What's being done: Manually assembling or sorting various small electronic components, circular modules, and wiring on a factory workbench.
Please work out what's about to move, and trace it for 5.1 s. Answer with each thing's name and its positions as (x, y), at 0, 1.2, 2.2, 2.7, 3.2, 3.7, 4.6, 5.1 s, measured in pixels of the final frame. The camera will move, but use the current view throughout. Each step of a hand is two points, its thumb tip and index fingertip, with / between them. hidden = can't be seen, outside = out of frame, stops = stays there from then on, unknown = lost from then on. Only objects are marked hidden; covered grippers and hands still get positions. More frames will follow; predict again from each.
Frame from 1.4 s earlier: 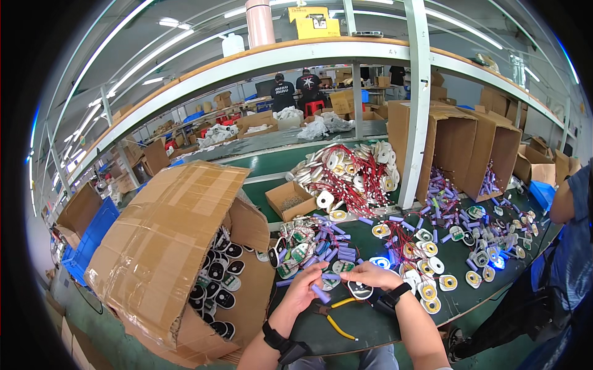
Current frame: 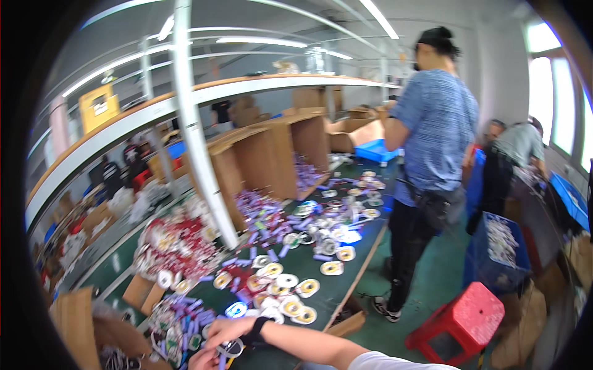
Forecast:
black-faced oval control module: (232, 348) hidden (203, 298) (199, 291) (224, 258) (261, 203) (350, 221) (380, 173)
blue-glowing round LED module: (236, 309) (236, 309) hidden hidden (250, 323) (243, 288) (308, 255) (384, 254)
left hand: (208, 352)/(216, 350) (179, 343)/(177, 339) (210, 353)/(207, 345) (198, 344)/(194, 339) stops
right hand: (209, 347)/(218, 347) (200, 345)/(200, 340) (207, 305)/(191, 288) (207, 298)/(194, 283) (228, 260)/(220, 252) (262, 202)/(257, 197) (354, 223)/(349, 219) (385, 178)/(380, 169)

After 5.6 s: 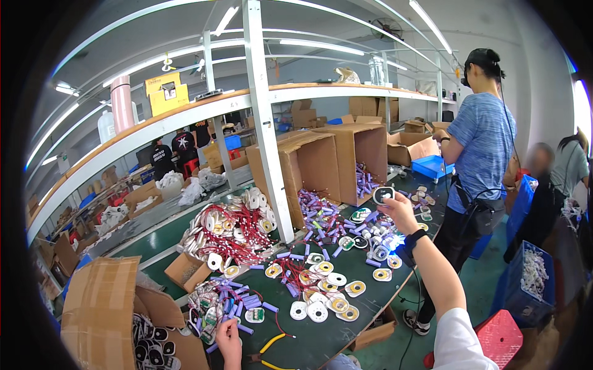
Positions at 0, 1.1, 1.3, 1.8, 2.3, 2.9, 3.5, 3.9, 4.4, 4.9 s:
black-faced oval control module: (384, 195) (410, 215) (409, 201) (423, 191) (432, 184) (327, 236) (341, 247) (341, 253) stops
blue-glowing round LED module: (397, 243) (361, 253) (347, 244) (396, 261) (422, 240) (379, 254) stops
right hand: (387, 199)/(385, 193) (415, 215)/(410, 210) (417, 204)/(411, 197) (429, 196)/(424, 188) (435, 186)/(432, 181) (330, 239)/(328, 232) (351, 239)/(353, 231) (272, 292)/(270, 291) (235, 309)/(240, 312) (245, 322)/(249, 321)

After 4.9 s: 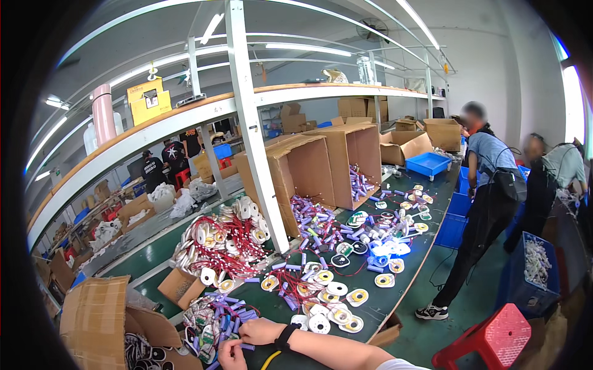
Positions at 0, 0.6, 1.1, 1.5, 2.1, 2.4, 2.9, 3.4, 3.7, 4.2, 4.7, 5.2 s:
purple cylindrical battery: (247, 346) hidden hidden hidden hidden (235, 334) (235, 336) (237, 340) stops
left hand: (237, 344)/(239, 342) (236, 343)/(235, 339) (232, 342)/(232, 338) (238, 344)/(234, 337) (232, 345)/(230, 339) (230, 343)/(226, 336) (230, 343)/(229, 338) (231, 344)/(233, 341) stops

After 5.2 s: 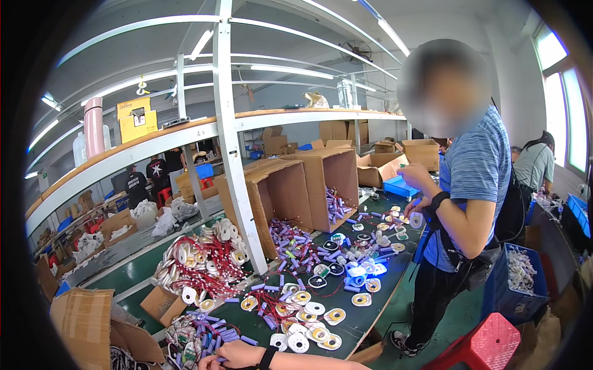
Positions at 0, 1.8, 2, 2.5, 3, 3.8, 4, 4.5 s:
black-faced oval module with green circuit board: hidden hidden hidden outside (233, 350) (219, 363) (218, 359) (215, 358)
purple cylindrical battery: (221, 360) (221, 360) (220, 360) (219, 358) (217, 332) (217, 324) stops
left hand: (216, 361)/(216, 358) (215, 361)/(215, 357) (215, 361)/(215, 357) (214, 362)/(214, 358) (221, 360)/(215, 352) (210, 358)/(212, 352) (217, 360)/(208, 348) (219, 360)/(208, 348)
right hand: (226, 364)/(225, 357) (226, 365)/(226, 358) (227, 365)/(225, 358) (224, 360)/(223, 353) (215, 336)/(214, 333) (226, 319)/(223, 313) (225, 325)/(221, 314) (228, 323)/(224, 313)

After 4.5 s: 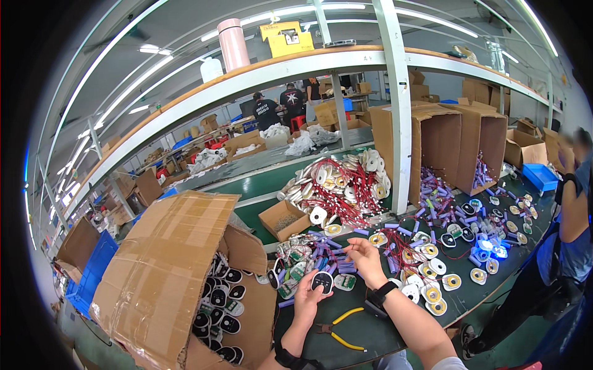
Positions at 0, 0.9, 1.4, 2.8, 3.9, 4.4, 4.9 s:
black-faced oval module with green circuit board: (322, 283) (323, 281) (312, 273) (310, 277) (317, 281) (323, 281) (324, 288)
purple cylindrical battery: (339, 251) (354, 253) (341, 250) hidden hidden hidden hidden
left hand: (323, 287)/(317, 271) (322, 288)/(319, 273) (310, 281)/(313, 278) (303, 280)/(304, 272) (310, 283)/(311, 276) (320, 282)/(325, 274) (318, 281)/(326, 282)
right hand: (351, 253)/(350, 241) (360, 244)/(356, 240) (351, 253)/(347, 249) (402, 267)/(409, 258) (342, 262)/(346, 273) (330, 287)/(338, 288) (326, 284)/(331, 279)

